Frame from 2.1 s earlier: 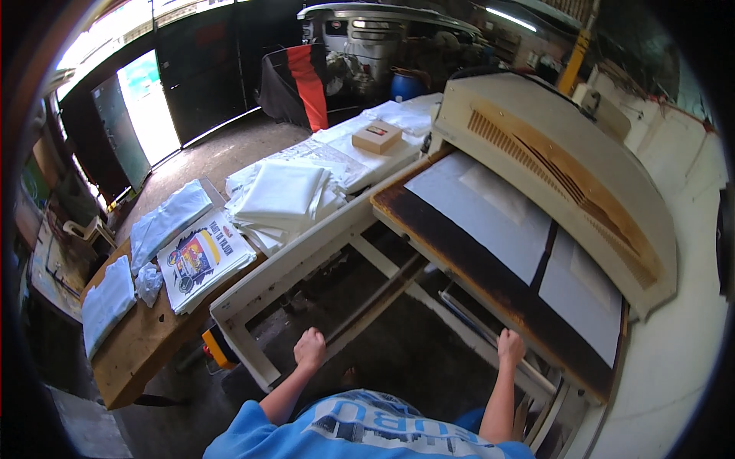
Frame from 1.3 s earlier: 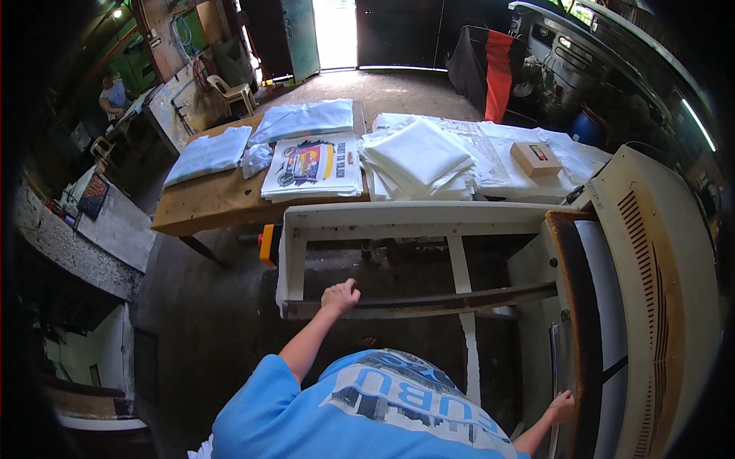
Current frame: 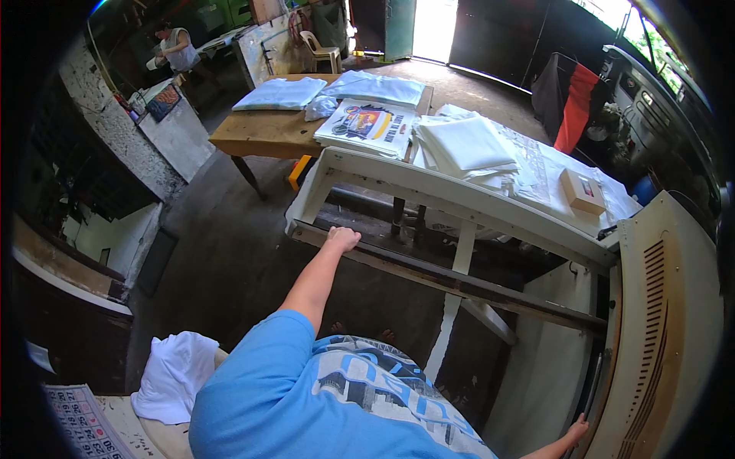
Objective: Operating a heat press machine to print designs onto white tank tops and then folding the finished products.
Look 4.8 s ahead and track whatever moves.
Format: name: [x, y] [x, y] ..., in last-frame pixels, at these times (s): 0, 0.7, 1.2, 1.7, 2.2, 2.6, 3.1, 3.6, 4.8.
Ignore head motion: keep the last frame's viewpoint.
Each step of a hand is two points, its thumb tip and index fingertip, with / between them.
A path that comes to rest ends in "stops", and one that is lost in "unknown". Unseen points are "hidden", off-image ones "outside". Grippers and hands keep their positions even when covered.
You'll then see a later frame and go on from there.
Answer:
left hand: [355, 236]/[349, 241] [354, 236]/[347, 242] [357, 238]/[349, 244] [363, 237]/[359, 240] [354, 232]/[347, 238] [384, 191]/[389, 171] [150, 216]/[155, 198] [189, 237]/[201, 223] [169, 168]/[163, 167]
right hand: [583, 412]/[582, 422] [559, 400]/[574, 397] [511, 371]/[525, 362] [511, 373]/[524, 364] [516, 388]/[529, 384] [554, 279]/[557, 263] [612, 326]/[614, 308] [408, 233]/[410, 217] [205, 157]/[206, 155]

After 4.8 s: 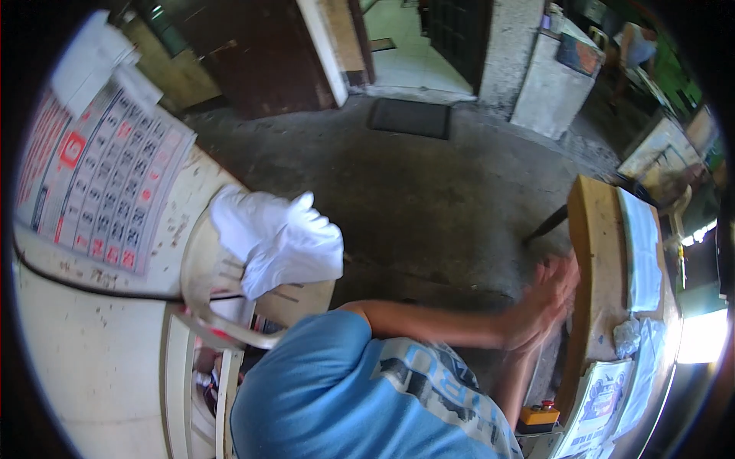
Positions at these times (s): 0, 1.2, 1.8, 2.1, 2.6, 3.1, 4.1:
folded white tank top stack: [641, 250] [641, 250] [641, 250] [641, 250] [642, 241] [618, 249] [620, 246]
left hand: [551, 262]/[547, 225] [641, 184]/[645, 186] [636, 262]/[637, 263] [604, 194]/[591, 196] [635, 185]/[634, 190] [596, 190]/[589, 193] [595, 186]/[588, 189]
right hand: [570, 302]/[572, 278] [625, 418]/[622, 422] [636, 315]/[630, 315] [619, 293]/[604, 297] [627, 297]/[620, 300] [632, 314]/[626, 313] [617, 281]/[601, 283]

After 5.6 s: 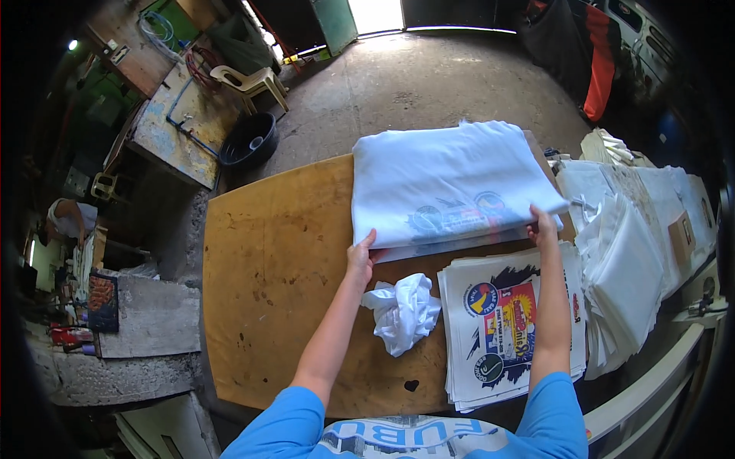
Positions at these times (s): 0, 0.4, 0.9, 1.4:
crumpled white rag: [402, 312] [402, 312] [392, 321] [336, 322]
left hand: [373, 231]/[375, 232] [376, 231]/[378, 236] [388, 343]/[389, 330] [332, 362]/[334, 345]
right hand: [532, 204]/[531, 215] [528, 211]/[527, 225] [510, 387]/[513, 378] outside

